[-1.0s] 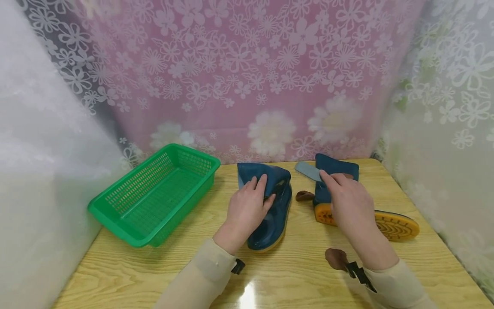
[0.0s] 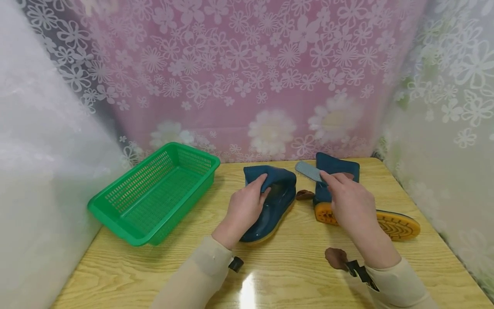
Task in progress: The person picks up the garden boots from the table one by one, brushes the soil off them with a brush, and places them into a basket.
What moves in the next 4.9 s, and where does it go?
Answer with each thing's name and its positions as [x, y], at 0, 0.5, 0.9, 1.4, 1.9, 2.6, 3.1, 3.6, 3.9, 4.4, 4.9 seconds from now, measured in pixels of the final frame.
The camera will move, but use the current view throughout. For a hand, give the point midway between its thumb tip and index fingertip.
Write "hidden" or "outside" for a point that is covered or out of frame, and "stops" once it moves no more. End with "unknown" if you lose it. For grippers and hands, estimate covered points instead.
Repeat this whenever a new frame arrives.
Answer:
blue rubber boot with yellow sole: [272, 200] [267, 192] [254, 178] [224, 167] [190, 161] [173, 161] [165, 169] [158, 177] [153, 174] [153, 172] [151, 170]
gray-blue scrub brush: [315, 173] [315, 172] [315, 172] [311, 175] [308, 177] [304, 180] [303, 181] [304, 181] [303, 181] [304, 182] [313, 185]
left hand: [274, 182] [268, 171] [254, 157] [222, 143] [189, 134] [172, 137] [167, 148] [161, 160] [150, 160] [157, 155] [179, 149]
right hand: [330, 181] [330, 180] [330, 179] [325, 182] [322, 183] [318, 186] [317, 186] [317, 186] [317, 186] [317, 187] [326, 190]

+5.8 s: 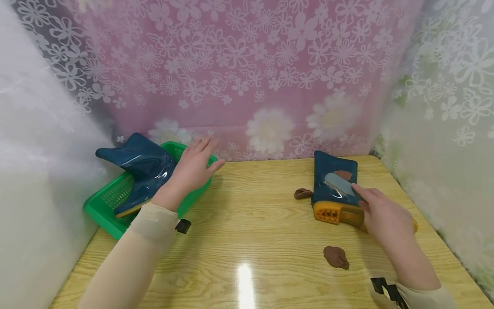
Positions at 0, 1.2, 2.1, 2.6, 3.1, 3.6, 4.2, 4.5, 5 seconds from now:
blue rubber boot with yellow sole: [340, 195] [340, 195] [340, 195] [340, 195] [340, 189] [338, 183] [328, 185] [326, 184] [313, 190]
gray-blue scrub brush: [344, 186] [359, 192] [365, 193] [365, 193] [365, 194] [364, 196] [363, 193] [364, 191] [360, 184]
flat brown patch of mud: [343, 174] [343, 174] [343, 174] [343, 174] [343, 175] [343, 173] [336, 174] [337, 174] [320, 176]
left hand: [227, 151] [295, 161] [318, 171] [324, 175] [328, 175] [330, 169] [326, 156] [326, 158] [301, 158]
right hand: [360, 194] [374, 199] [381, 201] [381, 202] [380, 202] [380, 203] [379, 201] [380, 199] [376, 195]

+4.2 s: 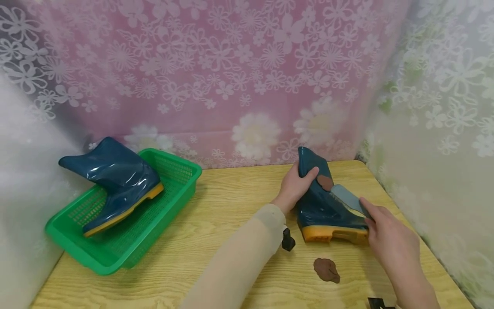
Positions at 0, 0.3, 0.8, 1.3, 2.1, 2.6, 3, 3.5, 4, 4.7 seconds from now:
blue rubber boot with yellow sole: [323, 204] [322, 205] [311, 210] [281, 217] [250, 222] [249, 221] [250, 222] [250, 222] [252, 222] [252, 229]
gray-blue scrub brush: [351, 200] [353, 198] [349, 191] [339, 191] [303, 181] [296, 181] [297, 179] [295, 180] [294, 181] [300, 176]
flat brown patch of mud: [325, 182] [326, 182] [310, 186] [276, 194] [242, 201] [239, 202] [239, 204] [240, 203] [242, 204] [244, 205]
left hand: [314, 162] [314, 164] [289, 165] [258, 179] [224, 190] [216, 191] [215, 195] [218, 200] [226, 202] [224, 201]
right hand: [367, 209] [368, 207] [365, 203] [354, 201] [318, 187] [310, 187] [312, 187] [310, 188] [310, 189] [316, 183]

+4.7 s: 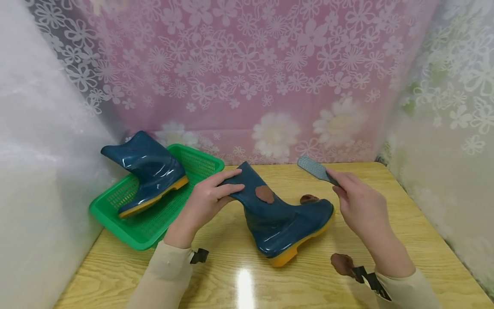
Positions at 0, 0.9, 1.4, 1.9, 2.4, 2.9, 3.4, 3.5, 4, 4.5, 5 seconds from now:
blue rubber boot with yellow sole: [272, 215] [248, 198] [249, 195] [249, 206] [251, 203] [249, 203] [249, 200] stops
gray-blue scrub brush: [319, 172] [319, 173] [319, 174] [309, 175] [306, 174] [304, 174] [304, 175] [303, 175] [302, 175] [293, 174] [283, 175]
flat brown patch of mud: [265, 194] [247, 170] [245, 171] [242, 188] [243, 184] [243, 182] [248, 181] [246, 181] [253, 183] stops
left hand: [245, 192] [235, 156] [237, 162] [236, 179] [240, 184] [232, 168] [228, 163] [224, 161] [231, 164] [245, 170] [241, 166]
right hand: [334, 179] [334, 180] [335, 182] [324, 181] [321, 180] [319, 180] [319, 180] [319, 181] [317, 181] [309, 180] [299, 182]

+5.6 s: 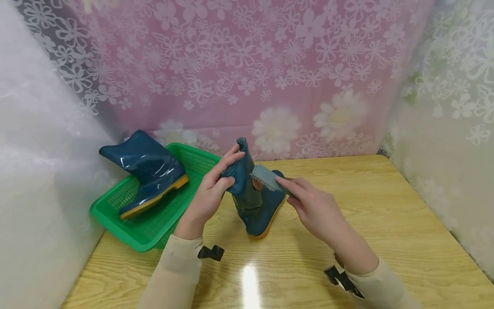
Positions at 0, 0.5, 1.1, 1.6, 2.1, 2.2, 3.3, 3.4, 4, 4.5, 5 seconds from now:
gray-blue scrub brush: [272, 180] [278, 181] [273, 181] [282, 183] [278, 177] [278, 177] [272, 180] [273, 182] [284, 173] [269, 183] [268, 182]
flat brown patch of mud: [256, 183] [258, 183] [256, 184] [259, 181] [258, 182] [259, 182] [258, 184] [258, 186] [266, 207] [274, 226] [274, 226]
right hand: [287, 189] [294, 190] [287, 191] [299, 190] [294, 186] [293, 186] [289, 189] [289, 192] [300, 185] [288, 193] [286, 192]

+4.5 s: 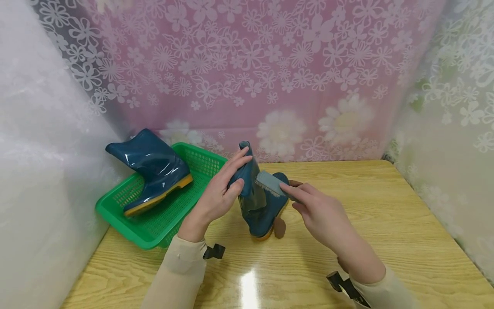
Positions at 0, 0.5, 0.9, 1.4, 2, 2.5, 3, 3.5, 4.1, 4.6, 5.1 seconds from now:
gray-blue scrub brush: [275, 185] [274, 183] [277, 183] [284, 195] [293, 221] [297, 227] [290, 228] [307, 216] [293, 225] [315, 210] [293, 230]
flat brown patch of mud: [279, 227] [279, 227] [279, 227] [279, 227] [279, 227] [276, 228] [276, 229] [281, 224] [282, 218] [282, 221] [286, 219]
right hand: [293, 195] [292, 194] [292, 195] [300, 203] [309, 226] [312, 233] [305, 234] [320, 224] [307, 231] [327, 220] [307, 236]

